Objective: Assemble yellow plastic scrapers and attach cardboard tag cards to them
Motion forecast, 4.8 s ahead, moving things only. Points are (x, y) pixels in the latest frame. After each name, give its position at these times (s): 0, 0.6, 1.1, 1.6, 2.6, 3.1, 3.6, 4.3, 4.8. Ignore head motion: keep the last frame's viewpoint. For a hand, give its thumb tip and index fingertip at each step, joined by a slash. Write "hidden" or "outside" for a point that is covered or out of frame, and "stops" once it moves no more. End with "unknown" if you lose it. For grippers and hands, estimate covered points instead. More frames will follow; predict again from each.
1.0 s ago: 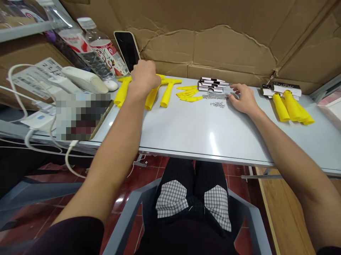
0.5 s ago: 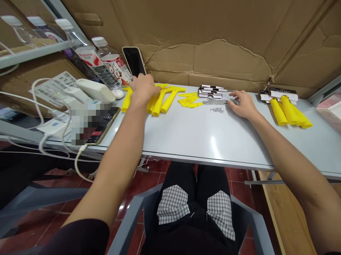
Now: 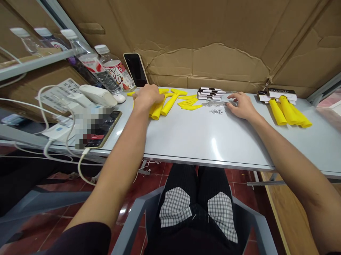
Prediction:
yellow plastic scraper handle: (135, 97) (147, 100) (182, 88) (214, 123) (224, 123) (217, 130) (218, 138) (218, 137) (219, 133)
left hand: (170, 99)/(157, 93) (167, 99)/(166, 92) (184, 78)/(177, 64) (216, 110)/(213, 99) (209, 101)/(204, 104) (210, 112)/(208, 111) (212, 119)/(209, 119) (212, 119)/(210, 119) (214, 113)/(212, 112)
right hand: (227, 104)/(227, 99) (227, 104)/(226, 101) (229, 95)/(228, 95) (218, 104)/(222, 106) (223, 103)/(227, 104) (225, 98)/(227, 106) (227, 106)/(224, 105) (227, 106)/(226, 106) (222, 104)/(225, 103)

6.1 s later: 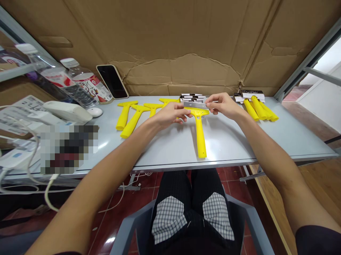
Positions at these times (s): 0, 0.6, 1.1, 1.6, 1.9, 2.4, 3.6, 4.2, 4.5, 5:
metal scraper blade: (195, 105) (195, 105) (194, 104) (195, 104) (203, 101) (214, 109) (196, 107) stops
left hand: (193, 114)/(191, 113) (193, 114)/(191, 113) (191, 110)/(190, 110) (190, 110)/(190, 110) (191, 110)/(190, 110) (197, 118)/(196, 118) (189, 109)/(188, 110) (189, 108)/(190, 109) (188, 107)/(188, 109) (189, 110)/(189, 107)
right hand: (203, 108)/(206, 106) (202, 106)/(206, 106) (203, 110)/(208, 106) (204, 112)/(207, 106) (210, 102)/(214, 93) (207, 98)/(212, 87) (198, 105)/(205, 109) (197, 109)/(204, 110) (196, 107)/(203, 109) (197, 110)/(202, 109)

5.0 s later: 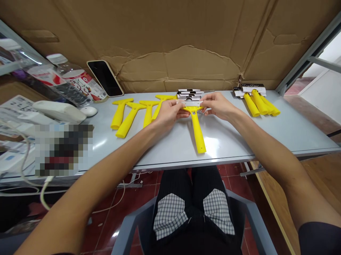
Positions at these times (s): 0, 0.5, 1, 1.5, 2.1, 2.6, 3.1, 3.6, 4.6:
yellow plastic scraper handle: (197, 130) (197, 128) (199, 129) (200, 129) (202, 122) (203, 124) stops
yellow plastic clamp plate: hidden hidden hidden hidden hidden hidden hidden (174, 118) (172, 107)
left hand: (186, 106)/(186, 103) (184, 103)/(183, 98) (185, 105)/(183, 99) (186, 106)/(184, 105) (166, 97)/(167, 95) (180, 115)/(182, 113) (174, 116)/(182, 114) (171, 120)/(183, 118) (176, 107)/(180, 106)
right hand: (195, 106)/(200, 105) (197, 105)/(198, 103) (199, 104)/(197, 101) (199, 104)/(198, 100) (203, 99)/(205, 94) (203, 100)/(204, 95) stops

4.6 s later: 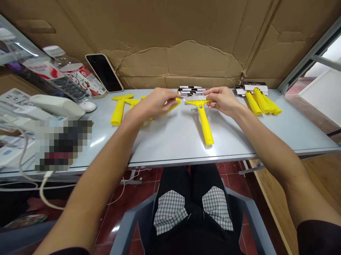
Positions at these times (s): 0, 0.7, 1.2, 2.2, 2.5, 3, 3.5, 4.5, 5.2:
yellow plastic clamp plate: (174, 104) (195, 99) (197, 99) (184, 124) (184, 124) (178, 138) (178, 126) (181, 121) (182, 108)
left hand: (177, 104)/(182, 103) (186, 96)/(183, 94) (191, 99)/(186, 100) (188, 100)/(183, 96) (188, 109)/(180, 109) (176, 141)/(177, 140) (171, 131)/(166, 128) (178, 126)/(177, 122) (179, 110)/(174, 106)

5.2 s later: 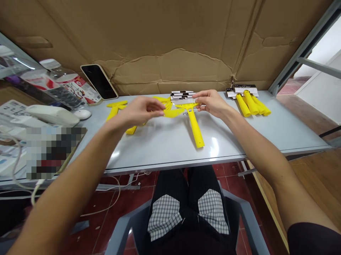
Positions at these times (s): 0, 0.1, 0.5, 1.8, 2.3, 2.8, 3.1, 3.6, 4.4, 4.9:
yellow plastic scraper handle: (195, 125) (196, 125) (197, 125) (196, 129) (196, 127) (195, 127) (196, 127) (192, 127) (190, 129) (185, 127)
yellow plastic clamp plate: (174, 112) (174, 93) (190, 100) (189, 107) (189, 104) (190, 106) (189, 105) (188, 106) (188, 108) (185, 107)
left hand: (168, 115)/(165, 111) (170, 101)/(164, 97) (186, 102)/(179, 100) (182, 106)/(176, 101) (181, 102)/(182, 105) (180, 105)/(180, 108) (180, 104)/(181, 106) (179, 102)/(181, 104) (179, 105)/(180, 108) (177, 103)/(176, 103)
right hand: (195, 101)/(194, 97) (195, 101)/(194, 97) (196, 103)/(195, 99) (188, 104)/(192, 100) (190, 103)/(194, 97) (189, 104)/(193, 100) (191, 106)/(193, 100) (191, 106)/(191, 101) (188, 109)/(190, 105) (200, 110)/(198, 112)

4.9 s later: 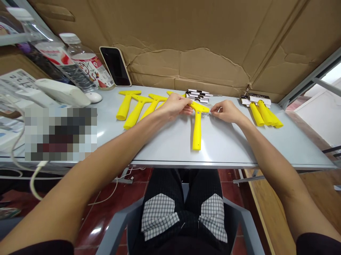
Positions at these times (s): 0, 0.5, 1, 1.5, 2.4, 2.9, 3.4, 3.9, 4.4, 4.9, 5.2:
yellow plastic scraper handle: (198, 127) (196, 127) (196, 127) (202, 136) (205, 135) (205, 134) (201, 128) (192, 123) (189, 119) (186, 118) (184, 120)
metal scraper blade: (201, 103) (201, 103) (201, 102) (208, 111) (202, 107) (202, 105) (204, 101) (205, 98) (204, 98) (203, 92) (200, 95)
yellow plastic clamp plate: (200, 107) (199, 107) (199, 107) (206, 116) (205, 113) (205, 112) (203, 106) (203, 103) (202, 103) (200, 96) (198, 100)
small metal screw: hidden (208, 115) (210, 115) (213, 106) (204, 108) (205, 107) hidden hidden hidden hidden hidden
left hand: (193, 102)/(193, 102) (194, 102)/(193, 101) (192, 101)/(192, 103) (199, 110)/(200, 113) (201, 107)/(202, 112) (200, 106)/(202, 111) (196, 102)/(198, 106) (204, 116)/(199, 99) (201, 114)/(200, 110) (200, 108)/(197, 108) (197, 110)/(193, 108)
right hand: (213, 113)/(211, 114) (211, 116)/(210, 117) (212, 116)/(210, 117) (213, 108)/(212, 109) (206, 110)/(202, 109) (208, 109)/(203, 108) (206, 109)/(209, 110) (206, 107)/(209, 107) (203, 106)/(209, 108) (211, 93)/(211, 104) (215, 113)/(212, 113)

